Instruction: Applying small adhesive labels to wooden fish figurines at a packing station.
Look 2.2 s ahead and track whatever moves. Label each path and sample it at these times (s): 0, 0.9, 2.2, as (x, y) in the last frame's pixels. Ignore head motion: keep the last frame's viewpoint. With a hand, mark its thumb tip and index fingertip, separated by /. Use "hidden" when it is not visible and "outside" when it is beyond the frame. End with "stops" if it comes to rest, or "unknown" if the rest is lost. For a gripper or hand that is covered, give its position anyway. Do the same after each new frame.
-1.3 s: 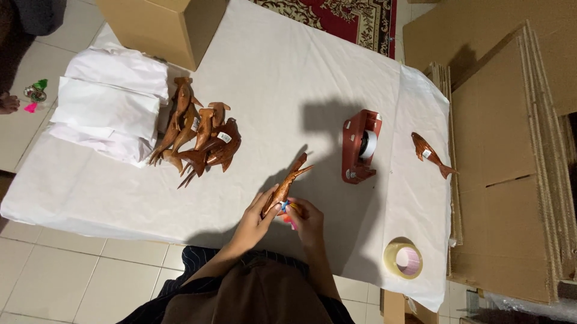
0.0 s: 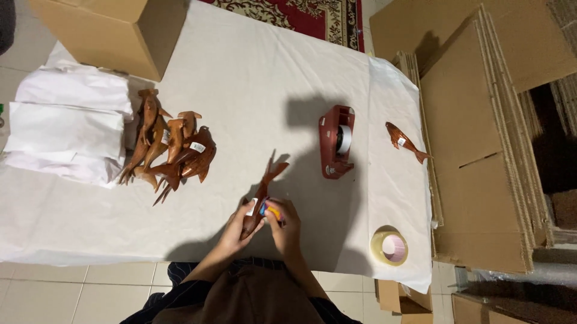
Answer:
left hand: (254, 201)/(258, 205) (257, 201)/(253, 188) (252, 201)/(251, 185)

